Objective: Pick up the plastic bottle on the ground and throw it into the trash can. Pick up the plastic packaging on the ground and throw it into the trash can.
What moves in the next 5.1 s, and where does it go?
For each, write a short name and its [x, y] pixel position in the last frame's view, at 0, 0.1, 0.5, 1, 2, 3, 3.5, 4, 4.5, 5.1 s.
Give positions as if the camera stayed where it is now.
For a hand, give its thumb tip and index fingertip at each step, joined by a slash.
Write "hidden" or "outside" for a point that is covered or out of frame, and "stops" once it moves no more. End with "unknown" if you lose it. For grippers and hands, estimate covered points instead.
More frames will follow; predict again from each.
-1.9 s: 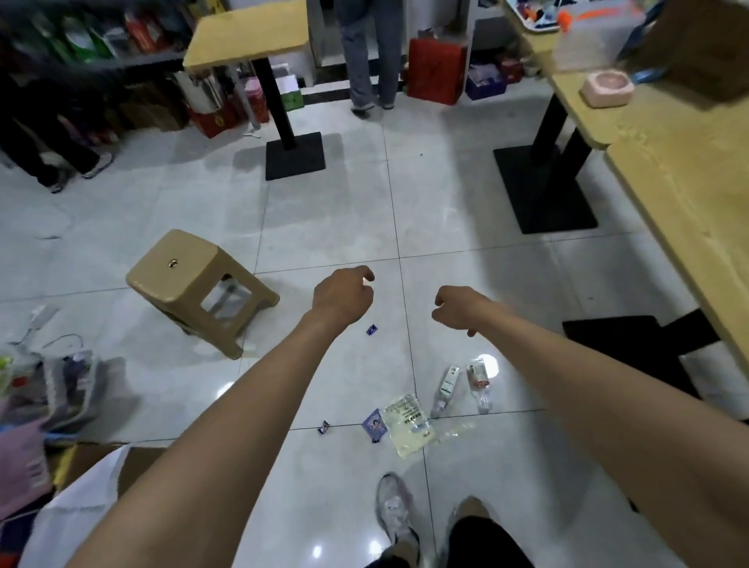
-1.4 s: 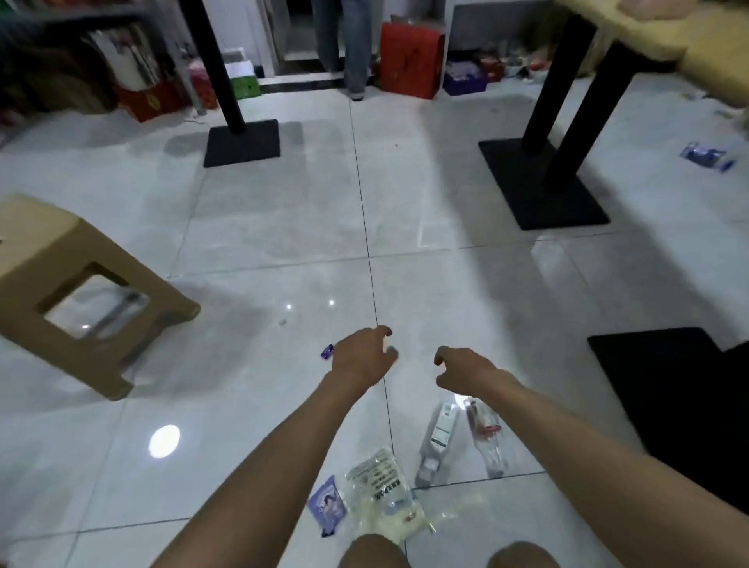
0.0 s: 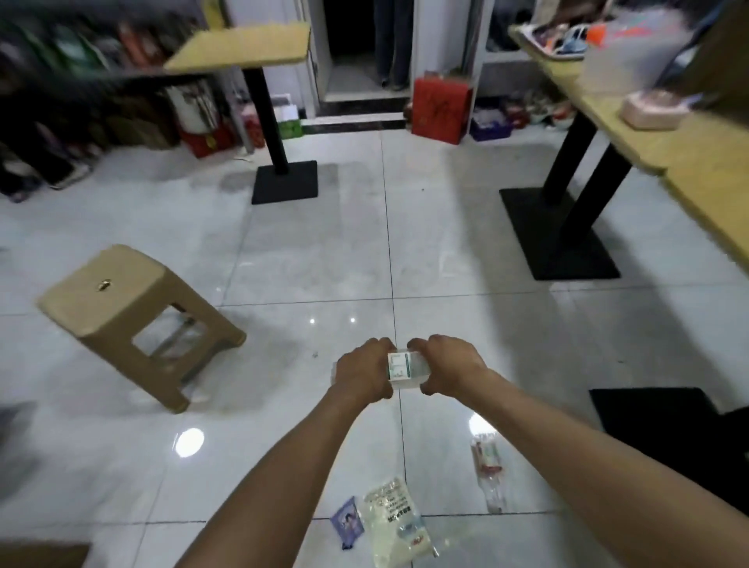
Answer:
clear bottle with white-green label: [406, 369] [402, 338] [226, 159] hidden hidden outside outside outside hidden hidden
left hand: [386, 390]/[393, 354] [377, 365]/[389, 323] [133, 286]/[145, 38] unknown
right hand: [426, 386]/[411, 348] [425, 360]/[408, 315] [314, 222]/[262, 15] unknown

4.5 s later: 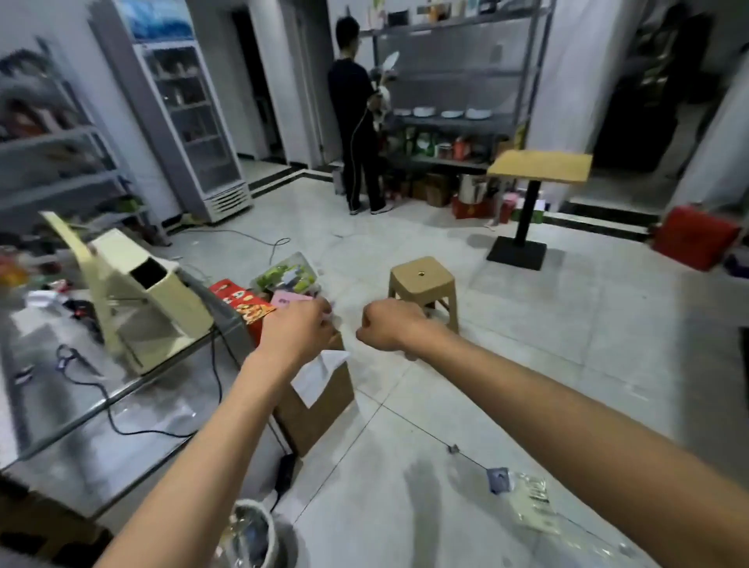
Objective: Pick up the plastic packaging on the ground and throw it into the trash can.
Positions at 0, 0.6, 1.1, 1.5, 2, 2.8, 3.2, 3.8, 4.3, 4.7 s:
small purple candy wrapper: [534, 403] [534, 403] [534, 403] [534, 403] [534, 403] [534, 405] [527, 415] [522, 432] [517, 439] [517, 437]
pale yellow plastic pouch: [532, 501] [532, 501] [532, 501] [532, 501] [532, 501] [532, 501] [532, 501] [532, 501] [530, 508] [529, 476]
left hand: [326, 318]/[329, 308] [723, 344]/[727, 330] [638, 333]/[645, 322] [563, 286]/[570, 281] [527, 357]/[534, 352] [529, 409]/[529, 402] [527, 415]/[523, 414] [521, 432]/[521, 433] [515, 439]/[515, 439] [515, 437]/[514, 438]
right hand: [353, 327]/[368, 326] outside [696, 367]/[693, 353] [618, 298]/[619, 291] [571, 371]/[573, 362] [552, 421]/[553, 411] [542, 439]/[541, 425] [526, 470]/[526, 451] [529, 483]/[531, 470] [544, 460]/[542, 456]

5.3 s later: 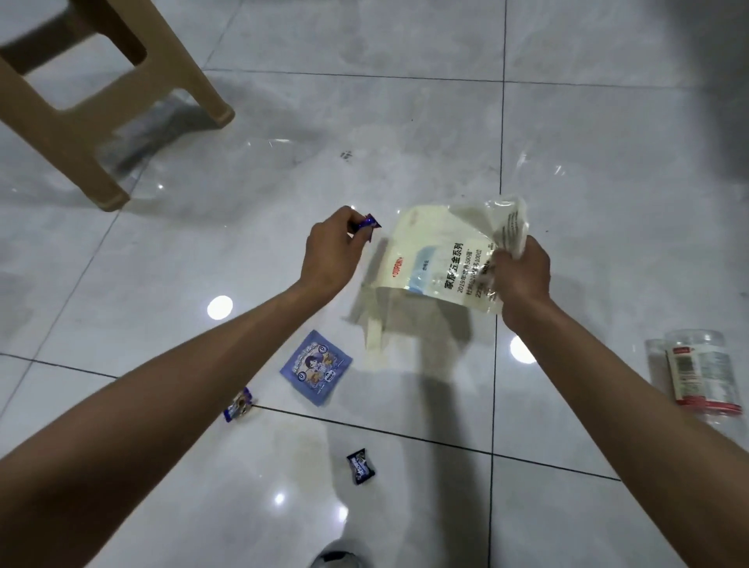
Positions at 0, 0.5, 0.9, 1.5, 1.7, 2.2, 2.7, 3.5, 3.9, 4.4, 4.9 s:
small purple candy wrapper: [364, 225] outside hidden hidden hidden hidden hidden hidden hidden hidden hidden
pale yellow plastic pouch: [449, 256] [460, 100] hidden hidden hidden hidden hidden hidden hidden hidden hidden
left hand: [367, 227]/[365, 232] outside unknown
right hand: [503, 255]/[495, 242] outside unknown

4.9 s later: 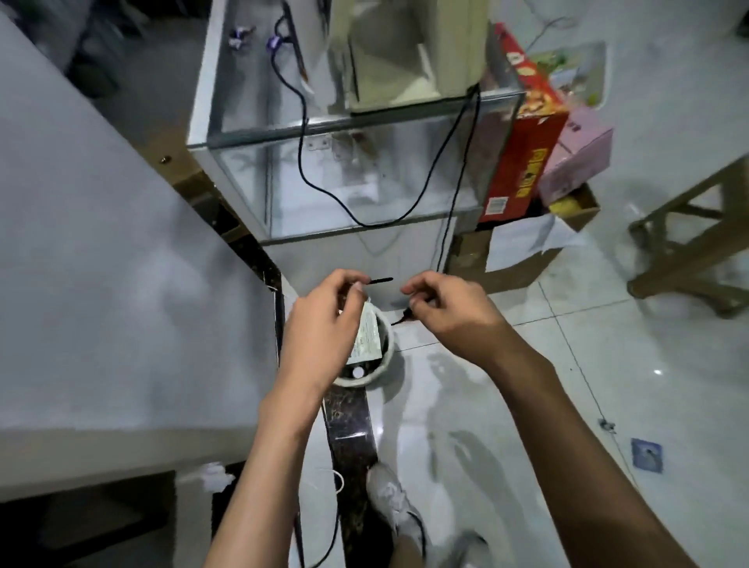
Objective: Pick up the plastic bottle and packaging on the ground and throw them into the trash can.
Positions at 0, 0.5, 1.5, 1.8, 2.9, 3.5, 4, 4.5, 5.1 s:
blue cartoon sachet: [646, 456] [646, 456] [646, 456] [646, 456] [646, 456] [648, 456] [651, 475] outside outside
left hand: [358, 284]/[369, 281] outside unknown
right hand: [413, 299]/[402, 291] outside unknown

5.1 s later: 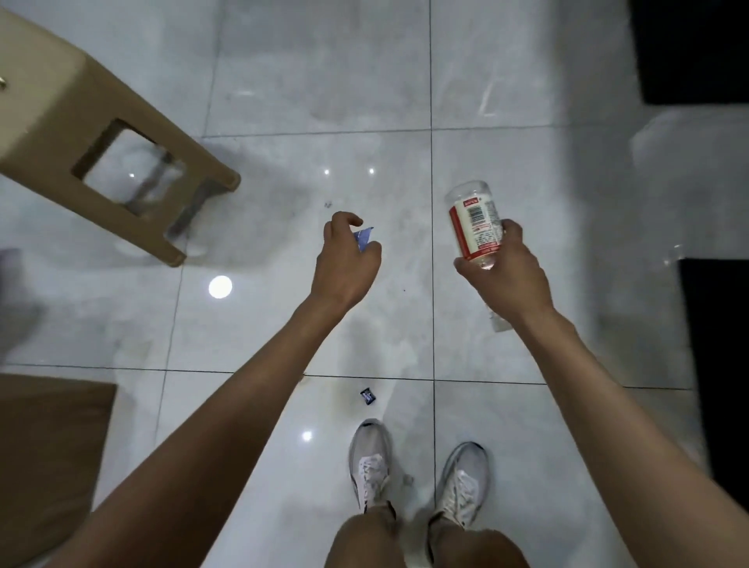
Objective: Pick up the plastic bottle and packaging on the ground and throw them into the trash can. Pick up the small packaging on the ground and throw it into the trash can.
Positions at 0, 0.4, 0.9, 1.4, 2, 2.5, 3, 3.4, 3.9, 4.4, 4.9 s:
blue cartoon sachet: [363, 238] hidden hidden hidden hidden outside outside hidden hidden hidden hidden
clear bottle with red-white label: [482, 244] hidden hidden hidden hidden outside outside outside outside stops

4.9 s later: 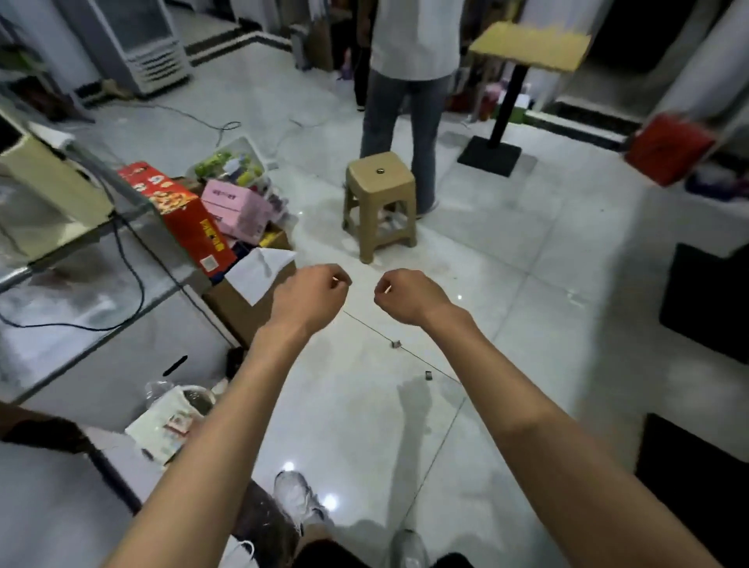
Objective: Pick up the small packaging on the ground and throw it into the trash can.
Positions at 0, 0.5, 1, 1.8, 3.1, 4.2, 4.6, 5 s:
small black candy wrapper: [428, 375] [428, 375] [428, 375] [428, 375] hidden [361, 141] [224, 195] [67, 307]
left hand: [340, 282]/[351, 282] [445, 260]/[457, 261] [414, 227]/[426, 226] [406, 334]/[410, 331] [400, 324]/[395, 332] [310, 145]/[310, 162] [151, 241]/[154, 267] outside
right hand: [380, 292]/[378, 295] [519, 292]/[507, 285] [467, 253]/[460, 248] [427, 353]/[427, 348] [433, 356]/[427, 357] [352, 153]/[344, 150] [218, 207]/[208, 211] [68, 320]/[58, 326]

